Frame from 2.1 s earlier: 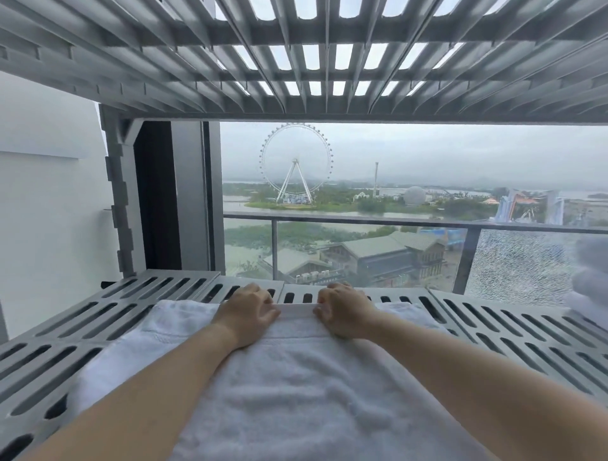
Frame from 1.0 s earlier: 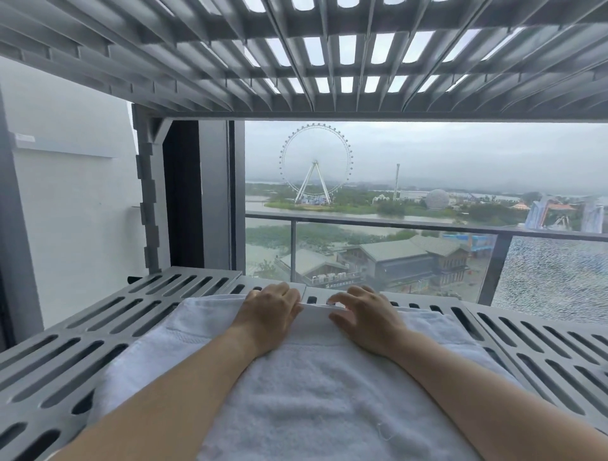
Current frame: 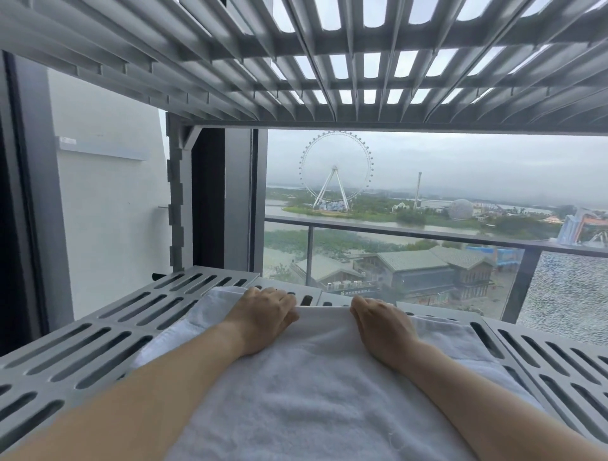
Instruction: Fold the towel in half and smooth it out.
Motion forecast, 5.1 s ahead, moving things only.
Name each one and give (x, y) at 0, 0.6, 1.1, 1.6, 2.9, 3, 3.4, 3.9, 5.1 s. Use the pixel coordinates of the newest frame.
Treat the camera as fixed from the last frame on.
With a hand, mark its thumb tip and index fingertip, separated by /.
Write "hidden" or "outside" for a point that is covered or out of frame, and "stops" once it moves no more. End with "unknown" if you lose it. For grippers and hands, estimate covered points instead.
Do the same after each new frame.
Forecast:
white towel: (318, 390) (310, 407) (296, 406) (296, 410) (287, 416) stops
left hand: (296, 309)/(287, 310) (255, 312)/(254, 312) (232, 305)/(235, 310) (236, 310)/(229, 277) (230, 286)/(235, 282) (233, 288)/(239, 287) (237, 299)/(242, 296) (218, 289)/(236, 285) (222, 305)/(210, 309)
right hand: (354, 303)/(360, 313) (278, 308)/(283, 313) (283, 312)/(289, 319) (264, 316)/(270, 321) (232, 305)/(232, 309) (233, 304)/(236, 307) (233, 300)/(243, 301) (239, 310)/(253, 323) (273, 304)/(289, 312)

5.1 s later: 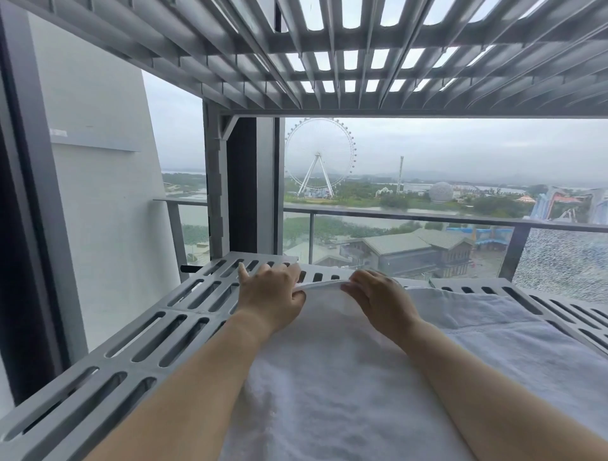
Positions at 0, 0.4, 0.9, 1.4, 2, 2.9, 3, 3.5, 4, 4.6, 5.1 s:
white towel: (375, 380) (373, 377) (386, 379) (422, 390) (419, 392) (393, 366) (389, 361) (385, 360) (387, 361) (382, 354) (385, 355)
left hand: (294, 288)/(288, 291) (328, 287)/(322, 286) (313, 285)/(314, 291) (403, 293)/(386, 291) (351, 299)/(357, 301) (311, 288)/(325, 289) (316, 285)/(324, 288) (314, 287)/(321, 289) (441, 296)/(435, 293) (415, 293)/(406, 296) (420, 290)/(410, 295)
right hand: (342, 284)/(355, 291) (340, 282)/(352, 287) (414, 301)/(428, 298) (420, 309)/(437, 302) (484, 286)/(461, 281) (472, 300)/(460, 292) (467, 306)/(454, 294) (478, 299)/(461, 288) (475, 295)/(465, 289) (466, 296)/(464, 296) (476, 293)/(472, 289)

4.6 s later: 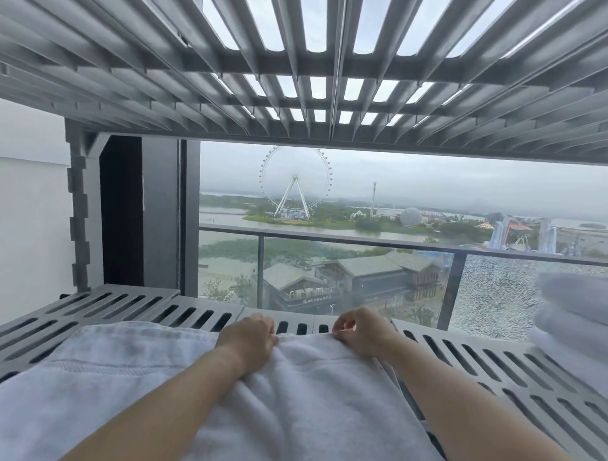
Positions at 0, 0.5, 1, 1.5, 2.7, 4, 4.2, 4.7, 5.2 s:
white towel: (228, 404) (234, 404) (235, 411) (236, 411) (245, 395) (251, 397) (247, 398) (243, 403) (236, 395)
left hand: (278, 330)/(271, 334) (285, 327)/(274, 333) (281, 330)/(278, 333) (276, 321)/(267, 331) (279, 318)/(270, 333) (247, 323)/(245, 322) (219, 319)/(222, 314) (204, 321)/(195, 322) (201, 309)/(182, 317)
right hand: (333, 333)/(333, 333) (348, 329)/(345, 324) (347, 326)/(344, 327) (360, 320)/(353, 325) (326, 334)/(317, 330) (318, 322)/(314, 316) (272, 322)/(272, 317) (247, 324)/(256, 321) (255, 316)/(258, 318)

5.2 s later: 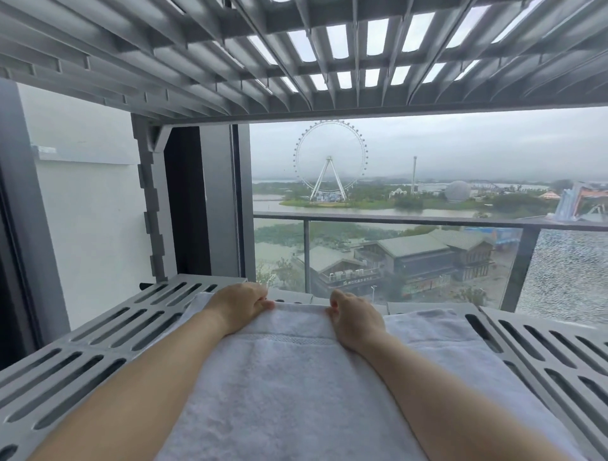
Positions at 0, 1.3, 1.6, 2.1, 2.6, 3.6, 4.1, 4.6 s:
white towel: (318, 385) (307, 371) (314, 394) (324, 432) outside outside hidden outside
left hand: (274, 297)/(256, 306) (235, 276)/(233, 277) (301, 341)/(293, 330) (290, 371)/(280, 332) outside/(285, 436) unknown
right hand: (329, 304)/(332, 306) (324, 303)/(319, 298) (320, 357)/(323, 335) (357, 372)/(350, 349) outside/(366, 446) unknown

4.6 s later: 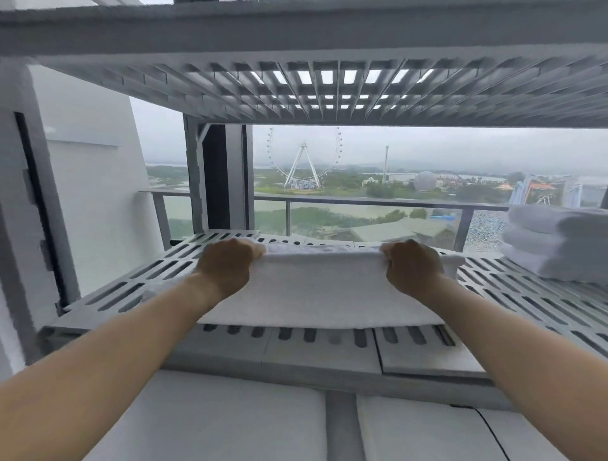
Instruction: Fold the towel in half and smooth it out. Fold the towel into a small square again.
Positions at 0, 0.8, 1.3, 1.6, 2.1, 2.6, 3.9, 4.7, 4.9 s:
white towel: (313, 285) (312, 286) (305, 297) (306, 294) (302, 300) (311, 304) (302, 301) stops
left hand: (238, 253)/(259, 253) (266, 271)/(267, 272) (261, 282)/(255, 285) (261, 271)/(251, 273) (316, 263)/(316, 256) (301, 267)/(294, 255) (264, 247)/(258, 249) (267, 247)/(262, 238) (267, 246)/(260, 243)
right hand: (398, 259)/(388, 261) (364, 269)/(359, 271) (365, 278)/(370, 285) (365, 267)/(377, 278) (331, 262)/(329, 256) (335, 269)/(340, 258) (344, 254)/(350, 252) (354, 250)/(358, 250) (352, 249)/(359, 251)

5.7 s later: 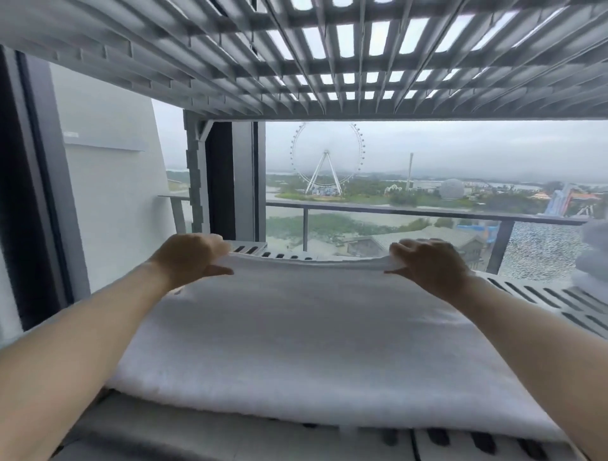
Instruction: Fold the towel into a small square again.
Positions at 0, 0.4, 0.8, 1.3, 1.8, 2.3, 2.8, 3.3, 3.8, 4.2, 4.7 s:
white towel: (313, 342) (291, 355) (284, 376) (292, 392) (294, 360) (298, 349) (297, 355) (319, 362) (325, 363) (309, 361) (319, 361)
left hand: (231, 271)/(215, 256) (148, 305)/(168, 317) (117, 372)/(122, 376) (173, 399)/(170, 390) (202, 389)/(188, 354) (313, 391)/(302, 349) (372, 393)/(385, 385) (489, 407)/(457, 385) (498, 419)/(474, 398) (410, 374)/(450, 363) (435, 422)/(432, 386)
right hand: (395, 283)/(406, 261) (464, 335)/(422, 316) (486, 387)/(449, 359) (421, 403)/(410, 384) (371, 383)/(361, 361) (384, 381)/(358, 346) (476, 377)/(451, 371) (482, 374)/(482, 367) (510, 372)/(499, 374) (516, 403)/(468, 383) (451, 406)/(442, 387)

